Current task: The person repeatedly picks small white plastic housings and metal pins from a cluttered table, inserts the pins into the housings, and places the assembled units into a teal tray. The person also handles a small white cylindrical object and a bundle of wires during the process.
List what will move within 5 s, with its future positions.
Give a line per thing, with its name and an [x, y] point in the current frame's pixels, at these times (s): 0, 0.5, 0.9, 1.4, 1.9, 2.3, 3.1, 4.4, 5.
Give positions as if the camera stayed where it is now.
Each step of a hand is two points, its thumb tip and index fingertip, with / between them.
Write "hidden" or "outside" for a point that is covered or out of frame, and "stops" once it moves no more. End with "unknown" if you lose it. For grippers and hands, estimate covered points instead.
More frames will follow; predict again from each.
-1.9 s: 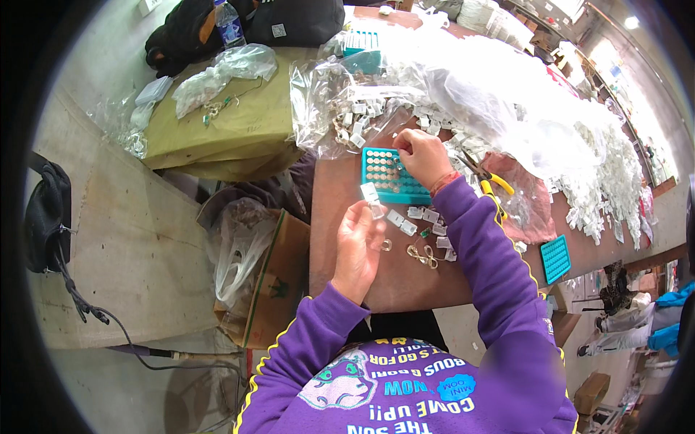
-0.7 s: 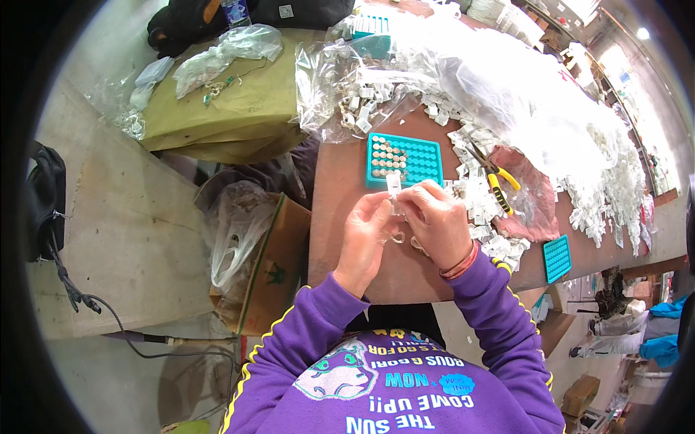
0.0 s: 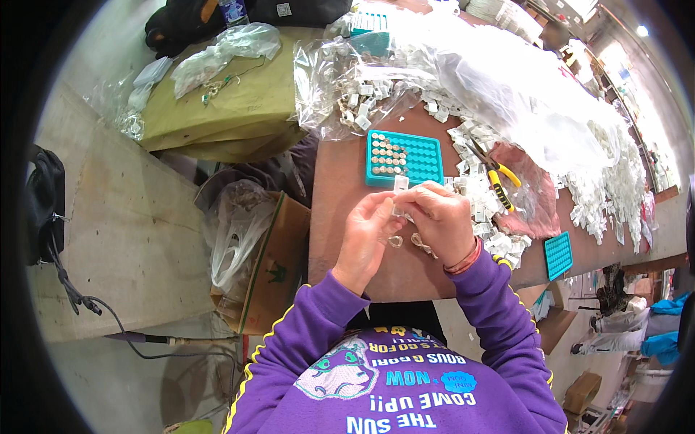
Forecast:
white plastic battery housing: [401, 190] [390, 191] [390, 190] [397, 191] [396, 194] [407, 199] [400, 211] [394, 203] [407, 210]
left hand: [385, 199]/[393, 194] [379, 196]/[386, 190] [378, 194]/[386, 190] [386, 199]/[391, 194] [385, 199]/[391, 196] [392, 203]/[402, 197] [389, 202]/[408, 197] [381, 204]/[387, 191] [392, 206]/[398, 196]
right hand: [409, 209]/[401, 197] [414, 147]/[411, 141] [405, 147]/[408, 146] [403, 201]/[405, 197] [407, 211]/[400, 199] [413, 199]/[412, 181] [404, 219]/[402, 200] [522, 213]/[523, 210] [488, 204]/[485, 200]

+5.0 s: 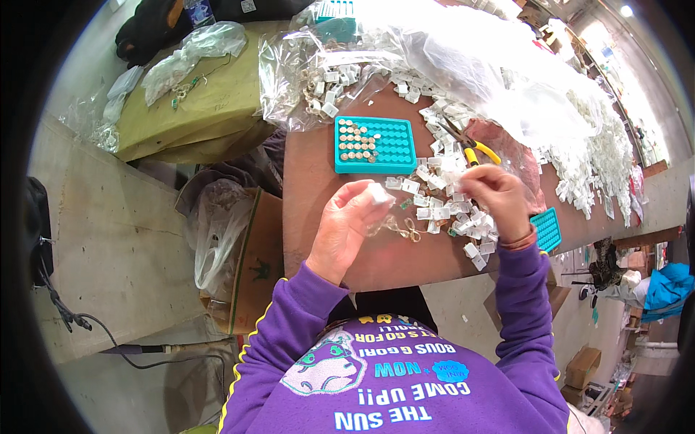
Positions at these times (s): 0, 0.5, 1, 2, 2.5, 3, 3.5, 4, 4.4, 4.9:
left hand: [363, 193]/[370, 181] [367, 190]/[381, 185] [374, 193]/[388, 187] [371, 191]/[384, 187] [371, 193]/[383, 189] [369, 193]/[379, 188] [364, 105]/[365, 83] [404, 95]/[402, 91] [402, 90]/[408, 84] [352, 174]/[359, 157]
right hand: [466, 183]/[462, 180] [398, 198]/[392, 178] [399, 205]/[383, 183] [398, 198]/[400, 194] [390, 199]/[391, 198] [387, 203]/[387, 197] [403, 234]/[403, 223] [388, 258]/[388, 252] [435, 204]/[435, 200] [433, 180]/[434, 170]

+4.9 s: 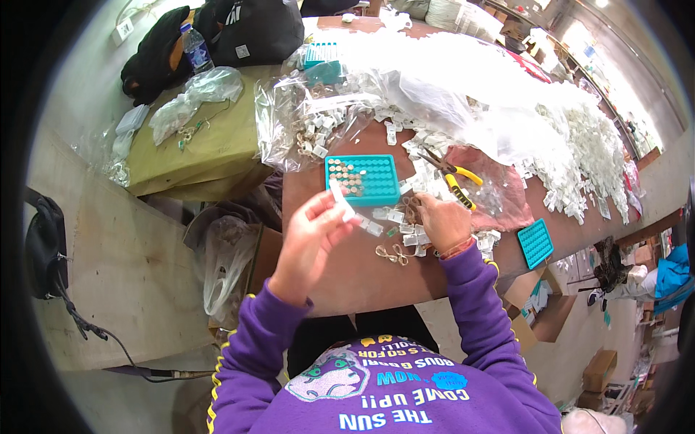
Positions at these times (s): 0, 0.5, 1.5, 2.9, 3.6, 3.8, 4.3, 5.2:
white plastic battery housing: [341, 202] [349, 256] [332, 252] [339, 252] [350, 258] [349, 257] [351, 258] [332, 257]
coiled copper wire with green circuit board: [410, 206] [420, 201] [382, 248] [393, 256] [383, 259] [384, 259] [384, 259] hidden
left hand: [340, 208]/[346, 192] [356, 251]/[362, 245] [345, 243]/[356, 228] [364, 246]/[373, 236] [374, 252]/[380, 242] [373, 252]/[378, 243] [374, 254]/[379, 245] [352, 248]/[351, 243]
right hand: [420, 207]/[420, 198] [437, 191]/[427, 191] [394, 262]/[390, 254] [391, 273]/[385, 242] [388, 261]/[385, 261] [390, 261]/[387, 262] [389, 265]/[383, 268] [363, 258]/[365, 248]

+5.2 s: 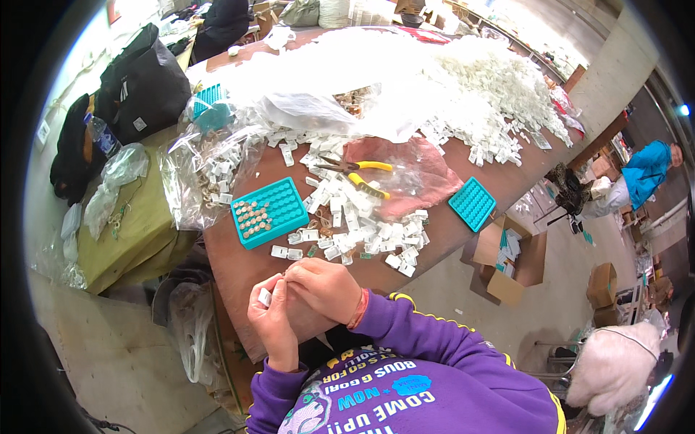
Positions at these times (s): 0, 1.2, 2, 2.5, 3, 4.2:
white plastic battery housing: [265, 296] [275, 274] [286, 275] [292, 278] [300, 283] [281, 276]
coiled copper wire with green circuit board: hidden [305, 298] [313, 299] [319, 306] [327, 319] [312, 311]
left hand: [280, 281]/[278, 276] [272, 280]/[280, 262] [294, 288]/[287, 282] [295, 293]/[289, 288] [304, 301]/[295, 292] [283, 287]/[277, 286]
right hand: [292, 287]/[289, 278] [293, 280]/[290, 281] [299, 282]/[299, 284] [305, 288]/[307, 290] [309, 296]/[312, 297] [305, 301]/[303, 302]

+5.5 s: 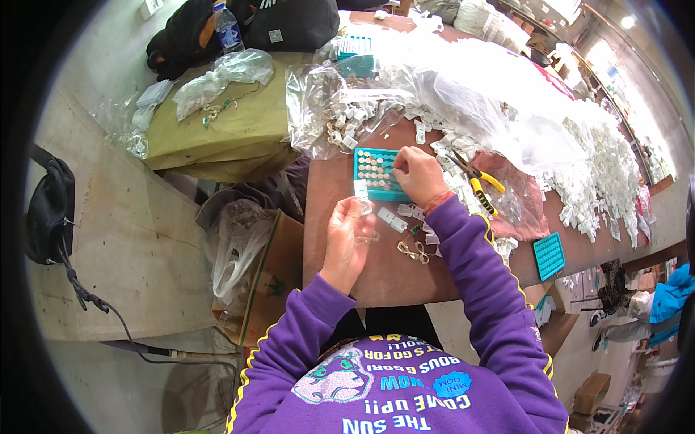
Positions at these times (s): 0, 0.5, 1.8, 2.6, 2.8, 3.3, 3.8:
white plastic battery housing: [363, 196] [367, 194] [385, 198] [370, 197] [373, 196] [384, 203] [376, 199]
left hand: [352, 199]/[358, 199] [356, 201]/[360, 197] [372, 208]/[377, 203] [360, 201]/[365, 198] [363, 203]/[366, 198] [371, 209]/[376, 205] [366, 207]/[370, 204]
right hand: [396, 168]/[401, 163] [392, 182]/[393, 178] [392, 209]/[386, 202] [388, 171]/[392, 168] [390, 178]/[393, 176] [389, 209]/[388, 204] [387, 224]/[375, 205]

